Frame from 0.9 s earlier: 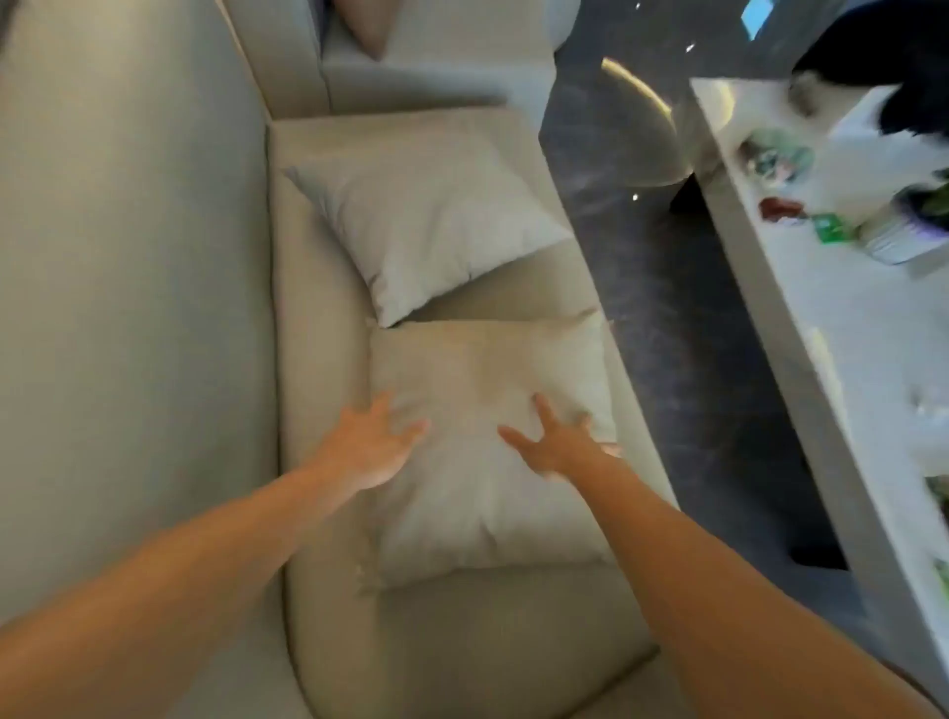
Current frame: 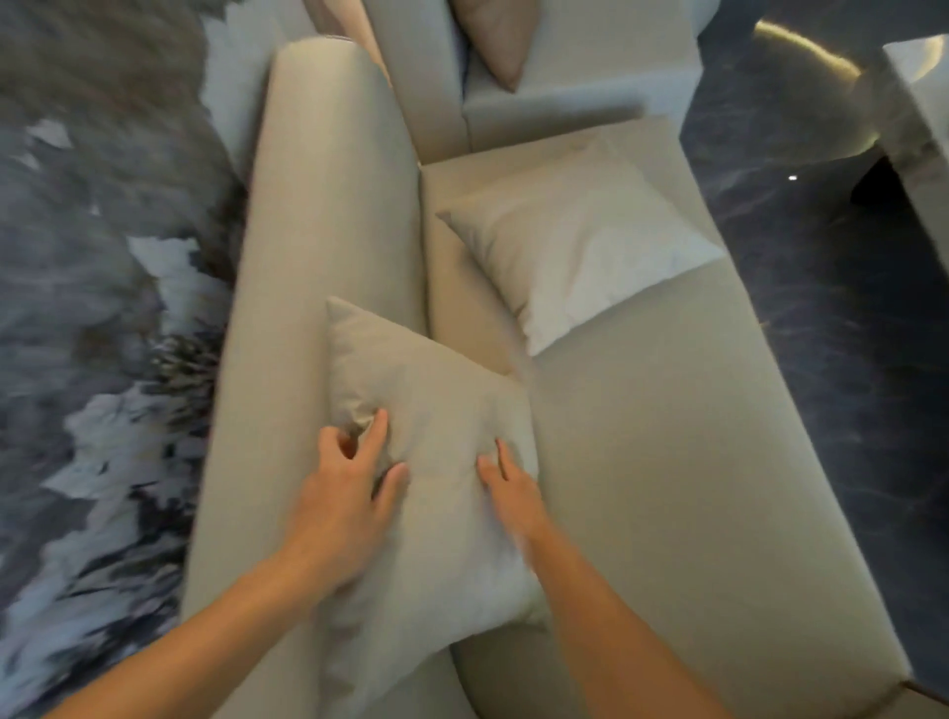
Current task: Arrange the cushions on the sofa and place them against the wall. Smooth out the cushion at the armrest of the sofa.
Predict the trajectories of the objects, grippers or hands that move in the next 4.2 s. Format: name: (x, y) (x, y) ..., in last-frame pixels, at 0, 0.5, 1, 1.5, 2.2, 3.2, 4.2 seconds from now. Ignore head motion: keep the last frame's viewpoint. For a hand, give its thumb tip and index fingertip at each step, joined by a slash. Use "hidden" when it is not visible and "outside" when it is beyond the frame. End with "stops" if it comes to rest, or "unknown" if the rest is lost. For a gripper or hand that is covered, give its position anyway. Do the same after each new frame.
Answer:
light grey square cushion: (430, 489) (390, 494) stops
light grey square cushion: (578, 245) (578, 245) (558, 239) (399, 171) (399, 218) stops
beige sofa with curved armrest: (593, 430) (593, 430) (593, 430) (593, 430) (593, 430) (576, 470) (519, 548)
left hand: (404, 465)/(379, 408) (528, 298)/(512, 295) (537, 292)/(504, 261) (381, 202)/(383, 180) (293, 646)/(277, 592) outside outside
right hand: (476, 458)/(491, 441) (583, 304)/(596, 277) (559, 306)/(592, 277) (392, 260)/(390, 248) outside outside outside

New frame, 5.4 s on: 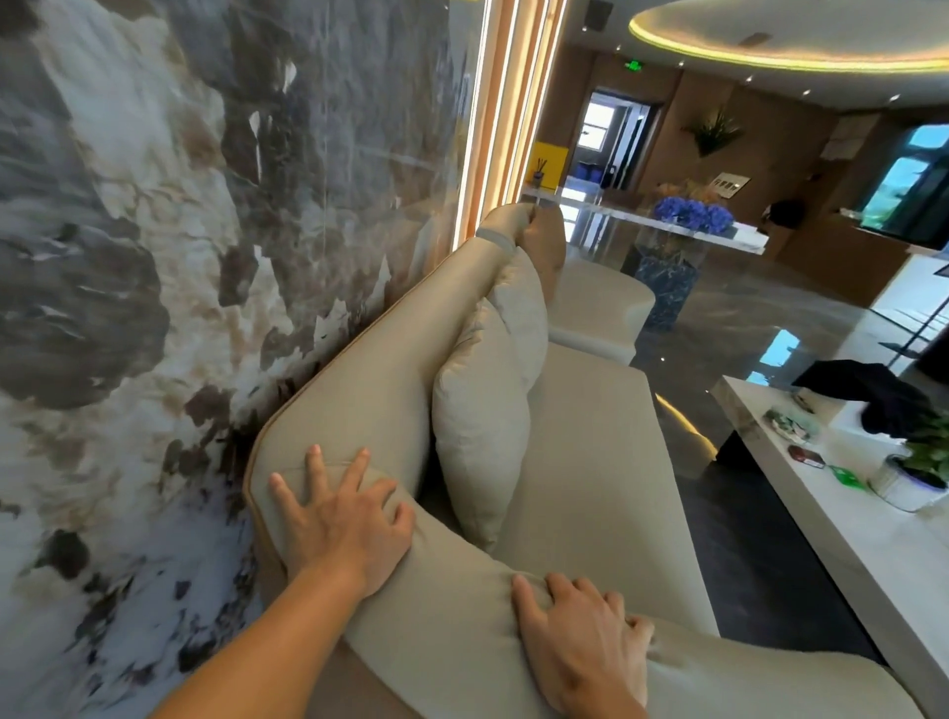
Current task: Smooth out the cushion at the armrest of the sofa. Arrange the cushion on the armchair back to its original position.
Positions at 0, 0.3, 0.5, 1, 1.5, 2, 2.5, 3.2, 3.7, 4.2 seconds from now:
beige sofa with curved armrest: (549, 497) (549, 457) (549, 452) (546, 430) (613, 436) (613, 436) hidden hidden hidden hidden
left hand: (404, 496)/(393, 480) (431, 453)/(419, 449) (436, 448)/(424, 444) (453, 439)/(442, 445) (442, 534)/(429, 523) outside unknown
right hand: (522, 573)/(533, 586) (540, 511)/(546, 535) (543, 503)/(552, 537) (560, 492)/(572, 530) (628, 622)/(649, 634) unknown

